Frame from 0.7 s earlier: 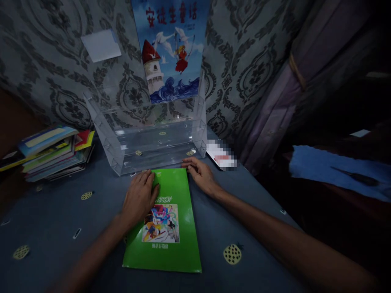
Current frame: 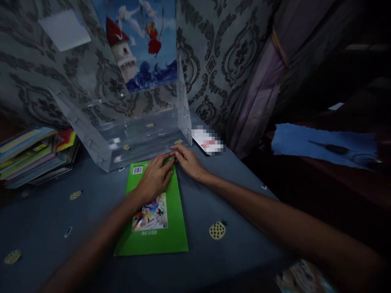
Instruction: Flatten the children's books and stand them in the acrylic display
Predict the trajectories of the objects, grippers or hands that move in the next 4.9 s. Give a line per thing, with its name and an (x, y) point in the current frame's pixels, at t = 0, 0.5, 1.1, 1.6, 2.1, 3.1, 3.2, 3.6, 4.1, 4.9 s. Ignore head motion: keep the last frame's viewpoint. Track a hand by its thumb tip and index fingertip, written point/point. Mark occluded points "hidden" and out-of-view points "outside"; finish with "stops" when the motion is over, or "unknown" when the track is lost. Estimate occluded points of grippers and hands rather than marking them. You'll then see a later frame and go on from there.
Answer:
green children's book: (153, 205) (153, 207) (134, 219) (137, 225) (137, 223) (80, 232) (80, 231) (77, 232) (84, 228) (90, 214)
left hand: (172, 170)/(177, 161) (181, 189)/(173, 171) (165, 208)/(164, 197) (162, 202)/(166, 197) (152, 210)/(151, 194) (115, 216)/(107, 200) (113, 215)/(107, 202) (108, 214)/(107, 209) (72, 243)/(70, 226) (87, 261)/(96, 231)
right hand: (175, 152)/(168, 149) (176, 151)/(169, 149) (173, 159)/(168, 161) (176, 155)/(171, 157) (169, 169)/(172, 176) (127, 181)/(124, 180) (129, 179)/(125, 178) (123, 188)/(118, 187) (118, 198)/(112, 195) (117, 207)/(111, 204)

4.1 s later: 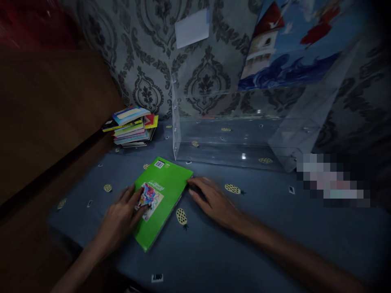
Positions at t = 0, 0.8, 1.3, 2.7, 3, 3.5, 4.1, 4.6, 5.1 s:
green children's book: (155, 198) (163, 190) (162, 194) (185, 200) stops
left hand: (143, 204)/(142, 189) (154, 227)/(163, 207) (152, 225)/(161, 208) (174, 181)/(174, 170) (171, 175)/(174, 168) (188, 169)/(194, 165) (197, 168)/(211, 164) (197, 169)/(210, 166) (194, 170)/(207, 170)
right hand: (191, 190)/(183, 184) (187, 197)/(180, 191) (182, 227)/(171, 224) (200, 179)/(195, 169) (202, 176)/(197, 165) (212, 171)/(203, 160) (213, 170)/(205, 156) (213, 171)/(204, 158) (218, 180)/(206, 165)

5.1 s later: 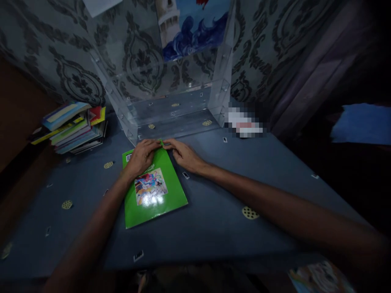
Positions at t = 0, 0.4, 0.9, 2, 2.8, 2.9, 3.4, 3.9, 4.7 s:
left hand: (152, 152)/(164, 148) (155, 154)/(167, 152) (159, 167)/(173, 163) (169, 202)/(186, 200) (147, 155)/(157, 147) (140, 155)/(150, 148) (116, 167)/(128, 155) (116, 170)/(126, 160) (113, 200)/(127, 193)
right hand: (174, 153)/(160, 143) (180, 163)/(163, 153) (185, 172)/(165, 164) (204, 207)/(180, 207) (203, 202)/(182, 205) (201, 201)/(182, 204) (170, 187)/(158, 187) (128, 161)/(117, 157) (134, 186)/(115, 188)

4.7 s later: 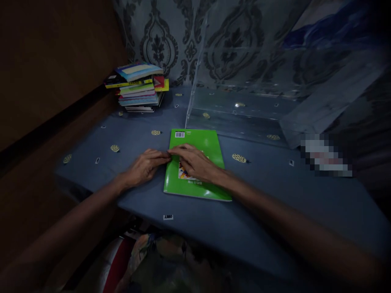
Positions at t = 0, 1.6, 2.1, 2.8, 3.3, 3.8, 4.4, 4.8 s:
green children's book: (195, 162) (208, 160) (205, 189) (225, 253) (222, 147) (236, 186) (234, 189) (231, 191)
right hand: (182, 159)/(165, 153) (230, 206)/(222, 191) (233, 255)/(228, 221) outside (259, 178)/(249, 180) (266, 194)/(280, 210) (214, 154)/(208, 141) (240, 159)/(227, 146)

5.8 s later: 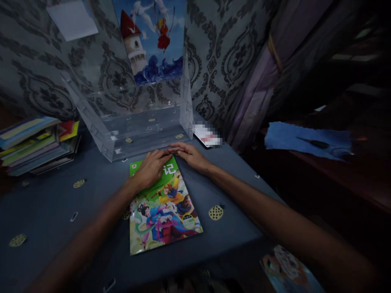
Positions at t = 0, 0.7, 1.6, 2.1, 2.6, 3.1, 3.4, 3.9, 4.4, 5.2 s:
green children's book: (161, 201) (160, 199) (159, 198) (160, 198) (157, 198) (160, 200) (159, 200) (137, 206) stops
left hand: (163, 164)/(174, 157) (179, 207)/(195, 201) (152, 211)/(164, 202) (129, 177)/(135, 168) (128, 177)/(136, 168) (130, 178)/(136, 168) (132, 174)/(139, 166) (170, 189)/(164, 180) (171, 191)/(167, 185) (169, 189)/(165, 189)
right hand: (176, 152)/(168, 146) (178, 157)/(167, 150) (176, 200)/(162, 190) (135, 209)/(124, 205) (141, 266)/(121, 254) (163, 190)/(157, 176) (175, 180)/(169, 173) (189, 171)/(182, 167) (197, 166)/(189, 160) (196, 170)/(187, 162)

